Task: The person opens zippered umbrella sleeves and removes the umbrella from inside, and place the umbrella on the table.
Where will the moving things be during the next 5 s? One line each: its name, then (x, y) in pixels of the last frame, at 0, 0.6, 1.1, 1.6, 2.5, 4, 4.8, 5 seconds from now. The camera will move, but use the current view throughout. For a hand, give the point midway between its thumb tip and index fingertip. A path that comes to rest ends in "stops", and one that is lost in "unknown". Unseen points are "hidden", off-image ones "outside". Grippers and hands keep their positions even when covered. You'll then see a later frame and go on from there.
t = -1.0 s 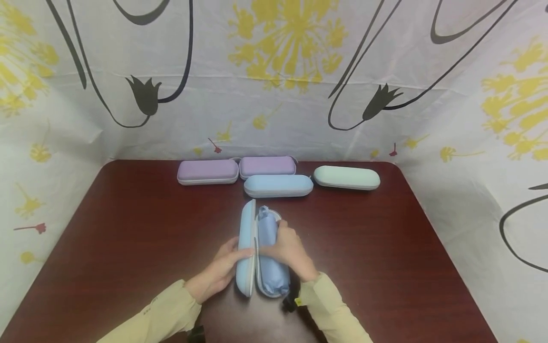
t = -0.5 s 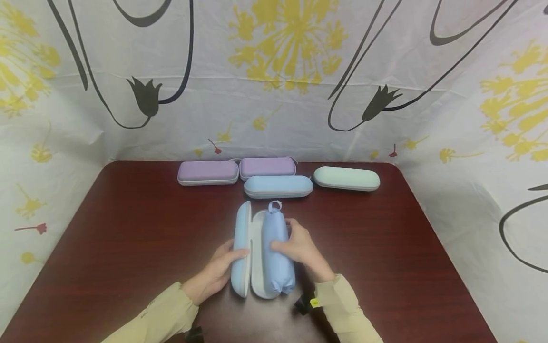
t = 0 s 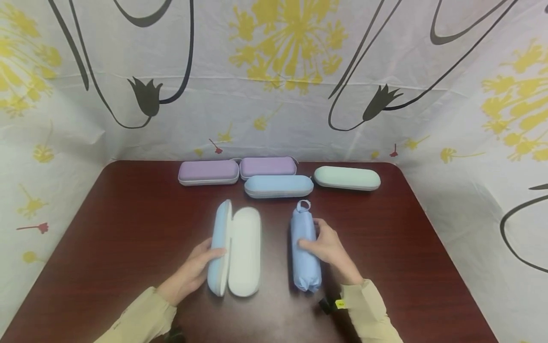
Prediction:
light blue zippered case with white lining: (234, 250) (175, 246) (118, 248) (87, 252) (81, 251) (56, 259) stops
blue folded umbrella: (305, 249) (350, 253) (389, 264) (401, 268) stops
left hand: (230, 244) (168, 242) (116, 246) (84, 245) (80, 250) (158, 202) (177, 178) (178, 173)
right hand: (311, 231) (358, 237) (397, 248) (410, 251) (404, 252) (295, 213) (241, 187) (236, 179)

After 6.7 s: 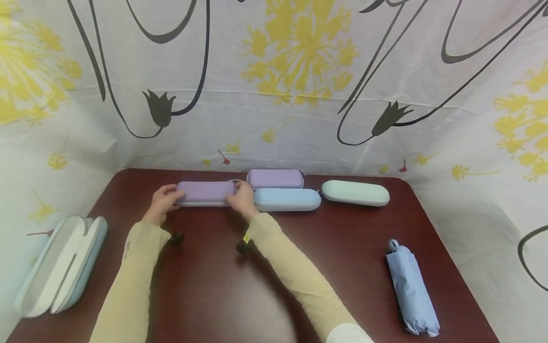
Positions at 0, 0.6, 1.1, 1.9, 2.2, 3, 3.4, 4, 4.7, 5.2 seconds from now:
purple zippered case: (206, 193) (201, 209) (214, 231) (251, 253) (262, 257) stops
left hand: (185, 189) (179, 206) (189, 229) (225, 252) (235, 256) (244, 258) stops
right hand: (236, 193) (232, 209) (247, 232) (286, 255) (297, 260) (297, 242) (294, 245) (295, 250) (296, 250) (298, 246)

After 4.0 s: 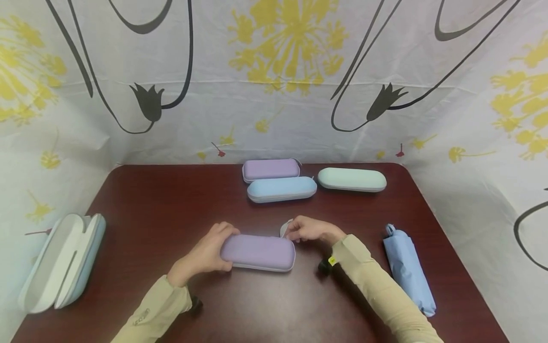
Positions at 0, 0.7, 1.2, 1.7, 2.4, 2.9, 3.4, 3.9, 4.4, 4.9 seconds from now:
purple zippered case: (259, 252) (258, 253) (258, 251) (260, 252) (259, 250) (260, 255) (260, 261) (259, 262) (258, 264) (258, 269)
left hand: (240, 249) (239, 249) (241, 251) (242, 253) (243, 257) (244, 267) (248, 276) (251, 279) (266, 232) (272, 240)
right hand: (291, 240) (292, 240) (294, 235) (304, 245) (304, 257) (296, 263) (289, 265) (288, 263) stops

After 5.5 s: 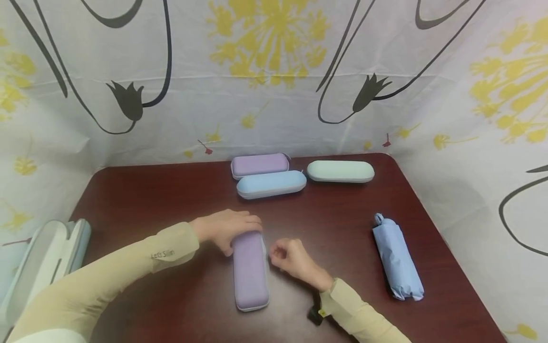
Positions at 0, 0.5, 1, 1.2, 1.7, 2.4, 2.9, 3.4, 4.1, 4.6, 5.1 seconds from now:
purple zippered case: (250, 270) (250, 267) (251, 266) (251, 265) (252, 262) (253, 253) stops
left hand: (252, 241) (243, 243) (240, 247) (239, 247) (237, 251) (236, 254) (236, 255) (231, 256) stops
right hand: (276, 257) (281, 265) (288, 267) (292, 268) (301, 266) (302, 264) (295, 270) (295, 270) (275, 274) (271, 275) (261, 277)

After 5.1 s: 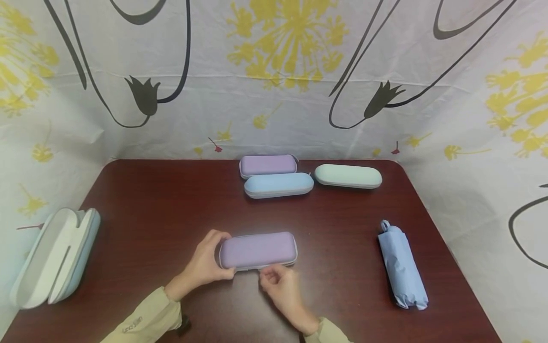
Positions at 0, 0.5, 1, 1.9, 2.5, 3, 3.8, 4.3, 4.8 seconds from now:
left hand: (238, 255) (238, 255) (237, 255) (236, 250) (246, 228) (258, 220) (258, 217) (262, 242) (263, 253)
right hand: (267, 276) (258, 278) (277, 261) (290, 251) (287, 271) (277, 281) (283, 263) (285, 243) (282, 243)

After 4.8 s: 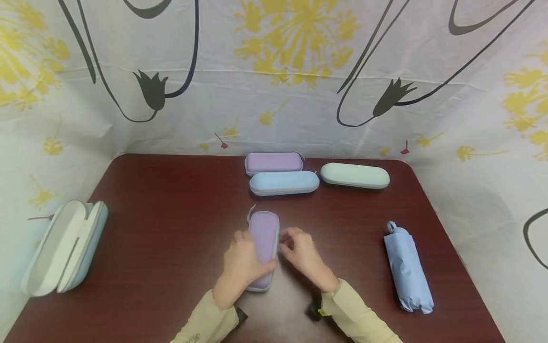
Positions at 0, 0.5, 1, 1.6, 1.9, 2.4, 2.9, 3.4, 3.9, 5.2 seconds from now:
purple zippered case: (261, 251) (254, 249) (245, 248) (244, 248) (244, 248) (244, 249) (235, 249) (185, 238) (152, 236) (123, 235)
purple folded umbrella: hidden (261, 256) (261, 256) (261, 248) (261, 248) (261, 244) (305, 242) (357, 258) (376, 264) (380, 265)
left hand: (266, 251) (249, 248) (241, 252) (240, 254) (241, 254) (240, 255) (222, 254) (169, 243) (140, 240) (121, 239)
right hand: (286, 241) (280, 241) (272, 233) (260, 229) (260, 231) (262, 224) (309, 221) (362, 237) (378, 246) (385, 242)

